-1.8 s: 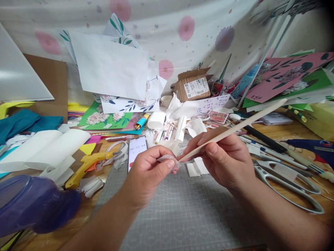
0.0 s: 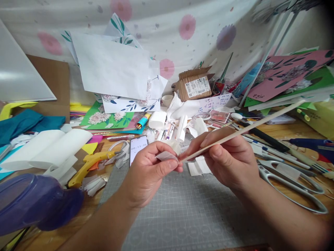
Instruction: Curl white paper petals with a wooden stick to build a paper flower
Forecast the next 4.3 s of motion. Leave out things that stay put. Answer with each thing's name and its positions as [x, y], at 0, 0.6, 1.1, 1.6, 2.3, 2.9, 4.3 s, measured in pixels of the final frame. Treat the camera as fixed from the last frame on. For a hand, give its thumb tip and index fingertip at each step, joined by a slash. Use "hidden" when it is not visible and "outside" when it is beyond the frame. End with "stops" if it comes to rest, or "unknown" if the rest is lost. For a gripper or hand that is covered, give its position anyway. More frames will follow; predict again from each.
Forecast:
flat wooden craft stick: [243, 130] [245, 131] [246, 131] [246, 131] [249, 132] [247, 131] [231, 127]
white paper petal: [168, 158] [168, 157] [168, 157] [168, 156] [169, 157] [168, 158] [173, 149]
left hand: [181, 162]/[173, 159] [181, 162]/[174, 159] [181, 161]/[174, 158] [180, 162]/[174, 160] [180, 160]/[173, 159] [180, 160]/[171, 158] [167, 155]/[167, 159]
right hand: [212, 149]/[203, 149] [213, 150]/[204, 151] [214, 149]/[203, 150] [213, 151]/[204, 151] [211, 153]/[202, 153] [208, 153]/[201, 152] [199, 142]/[194, 144]

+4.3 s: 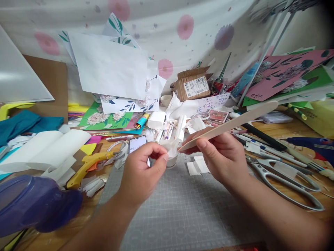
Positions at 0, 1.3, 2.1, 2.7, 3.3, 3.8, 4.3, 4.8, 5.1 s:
flat wooden craft stick: [228, 126] [198, 130] [195, 128] [216, 120] [196, 167] [203, 171] [204, 168] [206, 165] [210, 165]
left hand: [165, 155]/[166, 159] [154, 149]/[158, 155] [162, 154]/[168, 157] [156, 144]/[161, 147] [168, 157]/[174, 158] [191, 184]/[195, 183] [192, 169]/[198, 171] [190, 171]/[194, 168] [205, 176]/[198, 165]
right hand: [197, 142]/[192, 144] [181, 138]/[178, 142] [183, 136]/[180, 138] [200, 126]/[197, 126] [209, 174]/[200, 168] [206, 172]/[201, 174] unknown

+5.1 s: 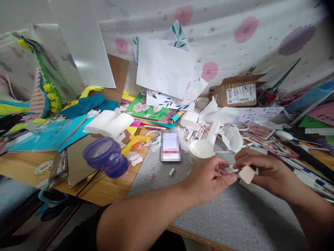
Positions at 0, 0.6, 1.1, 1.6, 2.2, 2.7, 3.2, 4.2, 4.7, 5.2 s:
flat wooden craft stick: [246, 174] [247, 184] [249, 173] [247, 170] [260, 167] [256, 163] [260, 175] [258, 178] hidden hidden
white paper petal: [231, 170] [234, 177] [232, 175] [230, 169] [233, 169] [232, 172] [232, 172] [225, 170] [233, 185] [234, 181]
left hand: [239, 181]/[231, 170] [233, 180]/[232, 179] [227, 175]/[231, 178] [233, 176]/[227, 165] [234, 177]/[231, 170] [234, 172]/[224, 175] [233, 165]/[224, 172] [233, 174]/[230, 168] [236, 187]/[231, 184] unknown
right hand: [237, 172]/[236, 173] [237, 182]/[231, 174] [234, 178]/[230, 174] [229, 175]/[229, 169] [238, 174]/[243, 176] [233, 168]/[240, 173] [239, 182]/[238, 173] [236, 173]/[236, 175] unknown

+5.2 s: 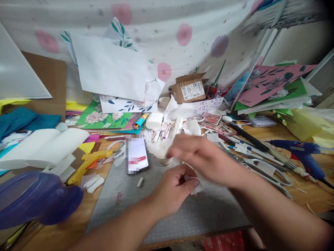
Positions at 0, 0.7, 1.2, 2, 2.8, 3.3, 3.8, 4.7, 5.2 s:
flat wooden craft stick: hidden [219, 134] [221, 136] [219, 137] [219, 138] [220, 139] [224, 138] [226, 138] [227, 139]
white paper petal: [194, 173] [194, 167] [192, 162] [193, 165] [196, 169] stops
right hand: [170, 153]/[166, 165] [208, 143]/[203, 145] [206, 147]/[206, 149] [202, 152]/[210, 154] [202, 151]/[207, 155] [203, 156]/[206, 159] [202, 156]/[206, 159] [204, 155]/[207, 158] [204, 159]/[207, 160]

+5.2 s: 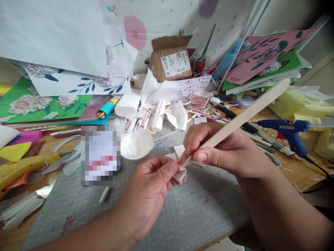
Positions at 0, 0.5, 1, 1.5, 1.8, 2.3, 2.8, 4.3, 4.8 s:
flat wooden craft stick: [235, 123] [236, 123] [237, 123] [229, 106] [265, 84] [152, 105] [230, 125] [237, 121] [236, 123]
white paper petal: [179, 174] [180, 173] [180, 174] [180, 166] [182, 169] [184, 173] [175, 163] [179, 171] [179, 172]
left hand: [181, 161]/[179, 169] [179, 160]/[180, 167] [185, 169]/[182, 174] [184, 171]/[178, 176] [185, 179]/[172, 185] [184, 183]/[175, 185] [178, 164]/[172, 171] [178, 159]/[175, 165] [180, 165]/[174, 167]
right hand: [194, 160]/[199, 162] [191, 159]/[196, 160] [190, 160]/[196, 160] [194, 124]/[199, 125] [209, 93]/[215, 99] [110, 143]/[129, 140] [191, 160]/[191, 158] [195, 150]/[199, 154] [192, 150]/[197, 153]

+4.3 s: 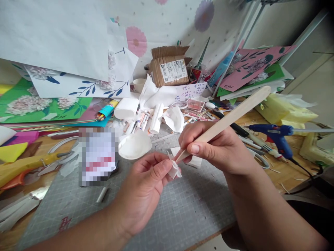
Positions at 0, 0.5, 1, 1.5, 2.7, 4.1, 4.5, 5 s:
flat wooden craft stick: [223, 124] [222, 126] [223, 124] [222, 125] [224, 126] [224, 126] [228, 128] [227, 127]
left hand: [174, 159]/[171, 165] [176, 165]/[170, 166] [175, 162]/[170, 167] [177, 164]/[170, 169] [177, 165]/[172, 168] [177, 165]/[172, 167] [171, 157]/[170, 167] [174, 160]/[170, 165]
right hand: [188, 149]/[192, 153] [186, 149]/[190, 152] [186, 149]/[190, 152] [189, 148]/[189, 150] [188, 152]/[191, 155] [186, 153]/[191, 156] [184, 156]/[189, 158] [184, 153]/[187, 156]

